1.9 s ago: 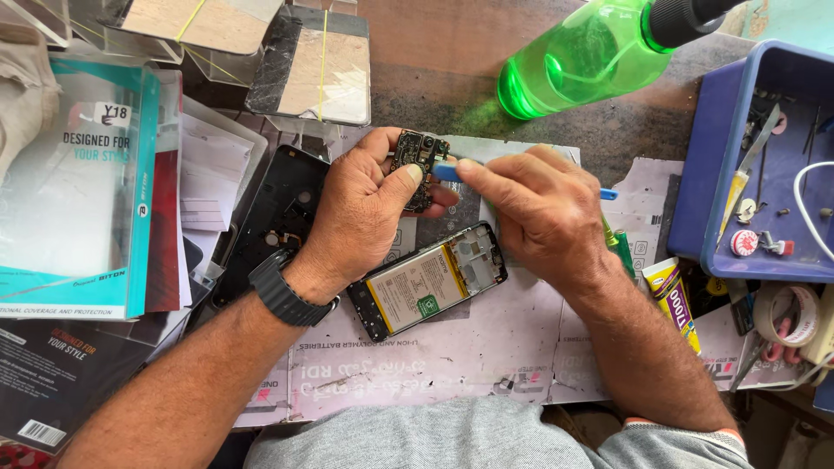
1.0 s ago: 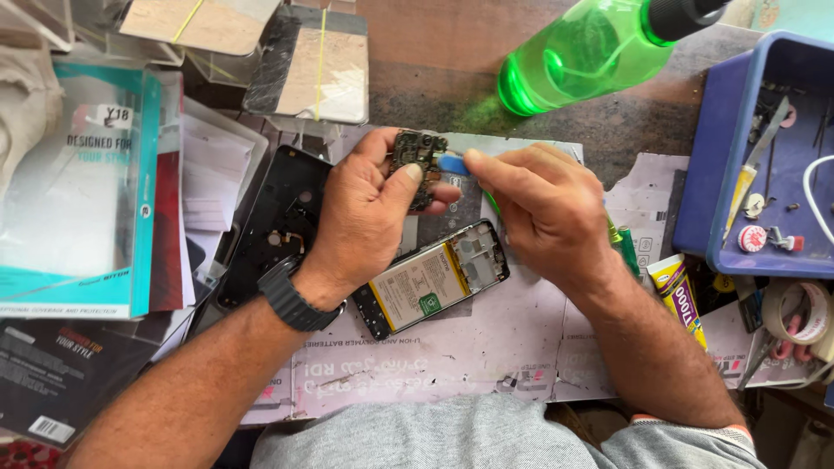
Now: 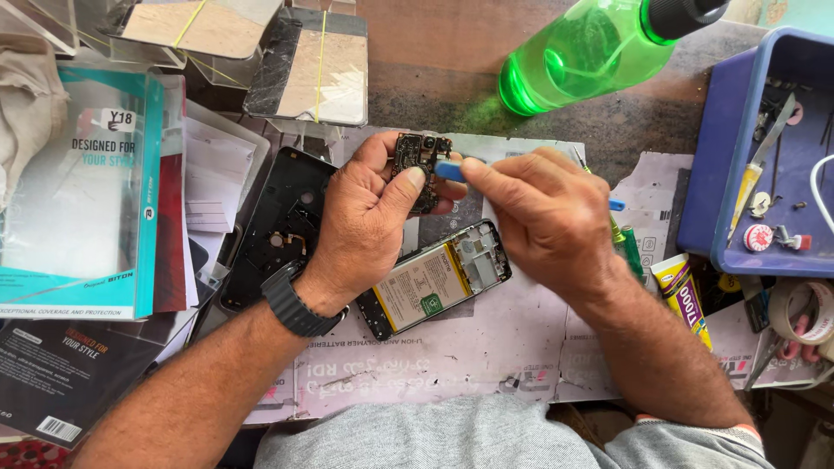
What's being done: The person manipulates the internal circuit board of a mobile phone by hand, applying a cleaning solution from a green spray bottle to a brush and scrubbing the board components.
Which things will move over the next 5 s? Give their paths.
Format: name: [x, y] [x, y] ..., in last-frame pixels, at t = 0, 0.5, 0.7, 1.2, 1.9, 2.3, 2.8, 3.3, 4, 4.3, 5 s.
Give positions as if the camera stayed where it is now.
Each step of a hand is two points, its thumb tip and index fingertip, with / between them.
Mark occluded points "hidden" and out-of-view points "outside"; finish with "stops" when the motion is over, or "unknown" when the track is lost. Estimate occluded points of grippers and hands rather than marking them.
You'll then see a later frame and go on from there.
black phone circuit board: [420, 167] [419, 168] [416, 167] [420, 166] [417, 171] [417, 168] [417, 167] [415, 168] [409, 158] [410, 145] [410, 148]
blue toothbrush: [526, 186] [529, 182] [524, 184] [521, 188] [524, 187] [529, 190] [520, 188] [520, 190] [527, 179] [529, 170] [526, 172]
left hand: [418, 166]/[437, 152] [416, 166]/[434, 153] [417, 166]/[435, 153] [417, 166]/[435, 153] [417, 171]/[433, 158] [413, 169]/[431, 156] [413, 170]/[429, 158] [414, 167]/[430, 157] [410, 158]/[426, 149] [409, 145]/[430, 140] [408, 149]/[427, 142]

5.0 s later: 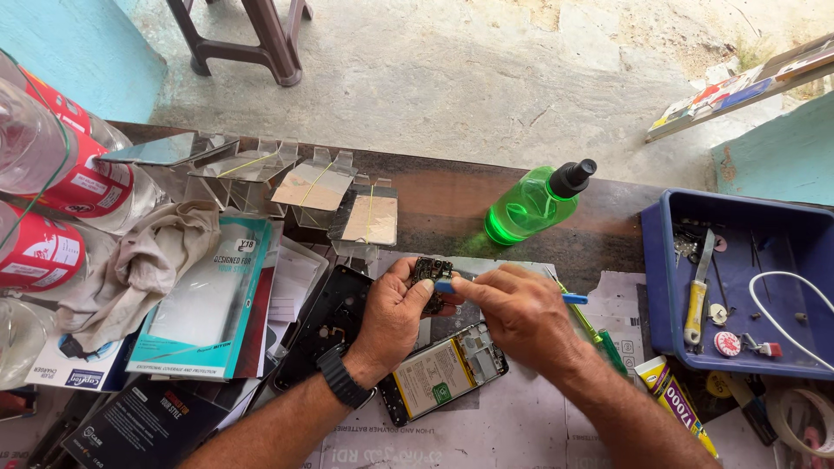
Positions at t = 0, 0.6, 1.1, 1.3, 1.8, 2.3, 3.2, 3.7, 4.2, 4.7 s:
black phone circuit board: [431, 279] [430, 282] [433, 281] [431, 286] [432, 281] [411, 281] [443, 303] [427, 313] [427, 313] hidden
tiny phone camera module: hidden hidden hidden hidden hidden hidden [472, 280] [459, 296] [465, 311] [449, 302]
left hand: [429, 279]/[443, 274] [429, 281]/[444, 276] [432, 282]/[443, 274] [429, 286]/[440, 277] [429, 282]/[441, 274] [409, 279]/[417, 267] [446, 307]/[446, 290] [457, 306]/[452, 290] [462, 322]/[462, 306] [448, 309]/[450, 294]
right hand: [482, 297]/[456, 282] [483, 297]/[458, 282] [489, 298]/[461, 284] [490, 295]/[469, 281] [480, 290]/[458, 280] [478, 287]/[467, 267] [477, 280]/[475, 273] [472, 298]/[470, 295] [474, 313]/[474, 313] [484, 301]/[473, 278]

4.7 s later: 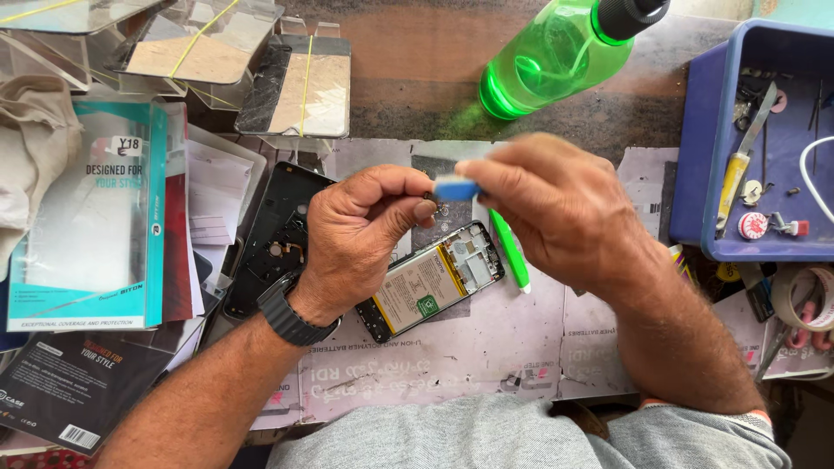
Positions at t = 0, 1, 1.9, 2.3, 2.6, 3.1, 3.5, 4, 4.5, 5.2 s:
blue toothbrush: [515, 180] [526, 172] [523, 180] [528, 173] stops
right hand: [479, 196]/[465, 165] [480, 188]/[467, 172] [474, 191]/[462, 180] [474, 192]/[463, 179] [475, 191]/[466, 177] [479, 183]/[465, 185] [476, 186]/[465, 186] [482, 185]/[471, 182] [477, 188]/[469, 181] [480, 179]/[472, 171]

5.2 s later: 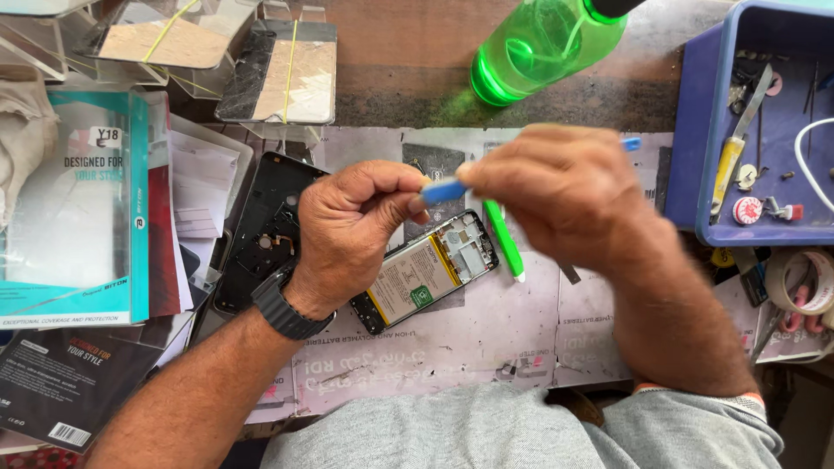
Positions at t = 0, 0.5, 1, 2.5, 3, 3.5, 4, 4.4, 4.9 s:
black phone circuit board: hidden [384, 203] [384, 203] [427, 203] [414, 193] [395, 182] [406, 187] [406, 192] [409, 195]
blue toothbrush: [528, 168] [524, 145] stops
tiny phone camera module: hidden [430, 197] [430, 195] [469, 169] [473, 167] [437, 197] [433, 203] [423, 203] [424, 204]
left hand: [421, 198]/[423, 187] [429, 210]/[428, 195] [433, 212]/[428, 190] [428, 224]/[422, 181] [421, 200]/[410, 184] [382, 162]/[385, 164] [401, 179]/[393, 178] [409, 199]/[395, 180] [409, 207]/[405, 180]
right hand: [476, 172]/[468, 164] [498, 155]/[510, 152] [453, 194]/[438, 192] [475, 181]/[472, 156] [485, 177]/[480, 153] [449, 206]/[442, 190] [442, 209]/[447, 169] [433, 206]/[441, 185] [433, 207]/[440, 192]

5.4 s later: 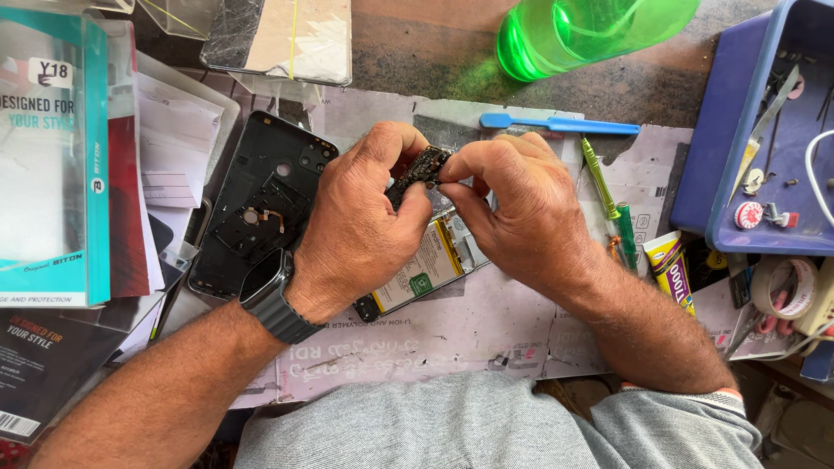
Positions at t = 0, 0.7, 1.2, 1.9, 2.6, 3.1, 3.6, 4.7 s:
right hand: [444, 186]/[459, 173] [444, 185]/[456, 175] [442, 191]/[452, 180] [463, 187]/[499, 162] [442, 196]/[451, 140] [440, 196]/[442, 148] [445, 195]/[448, 152] [445, 182]/[440, 163]

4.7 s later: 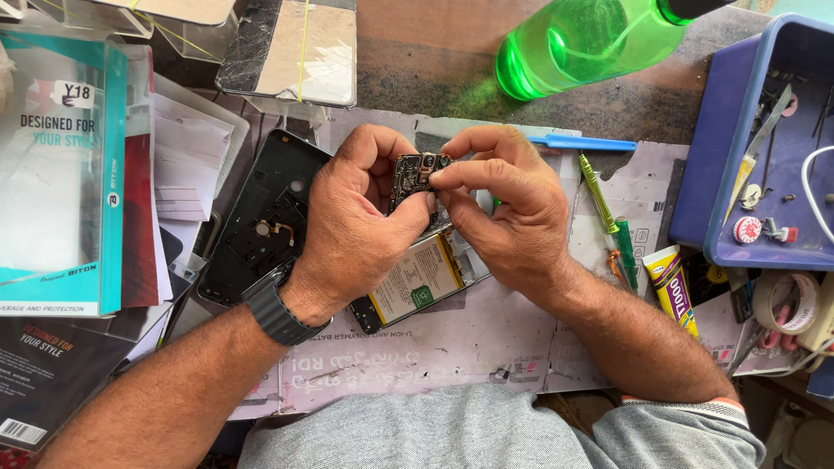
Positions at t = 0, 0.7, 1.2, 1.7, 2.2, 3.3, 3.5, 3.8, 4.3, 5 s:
black phone circuit board: [418, 179] [420, 178] [418, 179] [418, 180] [418, 182] [409, 184] [414, 188] [418, 192] [414, 197] [411, 201]
left hand: [429, 194]/[414, 163] [431, 194]/[415, 163] [430, 194]/[413, 163] [427, 195]/[411, 165] [430, 194]/[411, 167] [423, 193]/[408, 166] [425, 196]/[411, 172] [428, 198]/[413, 176] stops
right hand: [448, 196]/[443, 178] [451, 192]/[444, 176] [448, 194]/[441, 179] [447, 194]/[441, 179] [447, 196]/[439, 179] [448, 211]/[462, 167] [446, 213]/[445, 184] [443, 211]/[444, 196] [444, 210]/[442, 200] [439, 213]/[437, 203]

